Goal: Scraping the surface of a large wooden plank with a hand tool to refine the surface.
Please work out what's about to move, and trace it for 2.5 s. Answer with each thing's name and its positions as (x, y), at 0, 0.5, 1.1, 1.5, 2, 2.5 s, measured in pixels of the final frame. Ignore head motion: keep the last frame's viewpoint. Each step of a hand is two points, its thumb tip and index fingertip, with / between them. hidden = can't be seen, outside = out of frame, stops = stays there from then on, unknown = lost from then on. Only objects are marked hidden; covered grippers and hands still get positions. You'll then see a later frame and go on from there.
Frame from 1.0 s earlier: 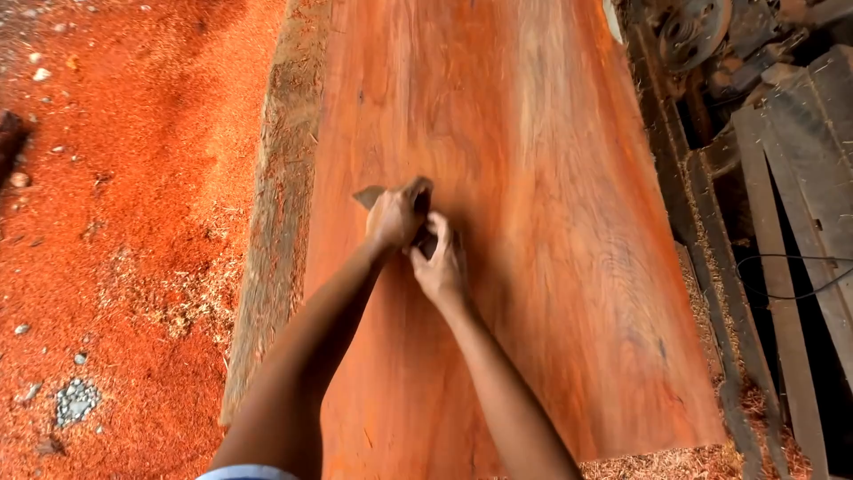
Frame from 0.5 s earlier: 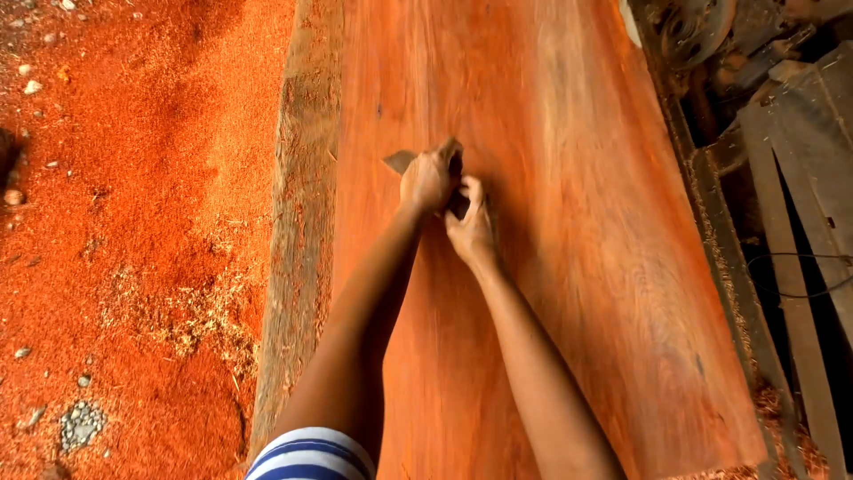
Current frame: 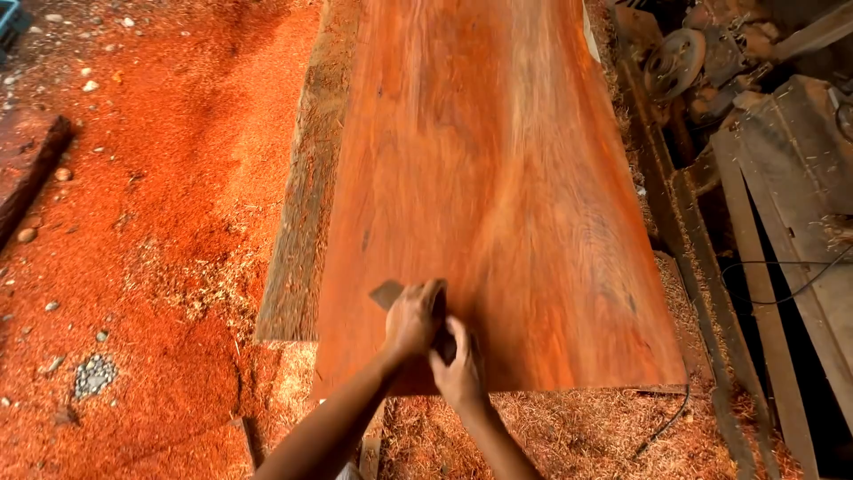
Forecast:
dark wooden hand scraper: (433, 317) (424, 316) (433, 152) (439, 169) (413, 334) (390, 280)
left hand: (437, 298)/(441, 285) (429, 296)/(430, 284) (439, 140)/(438, 129) (443, 157)/(443, 148) (416, 310)/(416, 300) (393, 260)/(392, 248)
right hand: (430, 350)/(454, 316) (417, 347)/(440, 312) (428, 177)/(444, 149) (432, 197)/(450, 167) (409, 370)/(431, 333) (391, 312)/(407, 276)

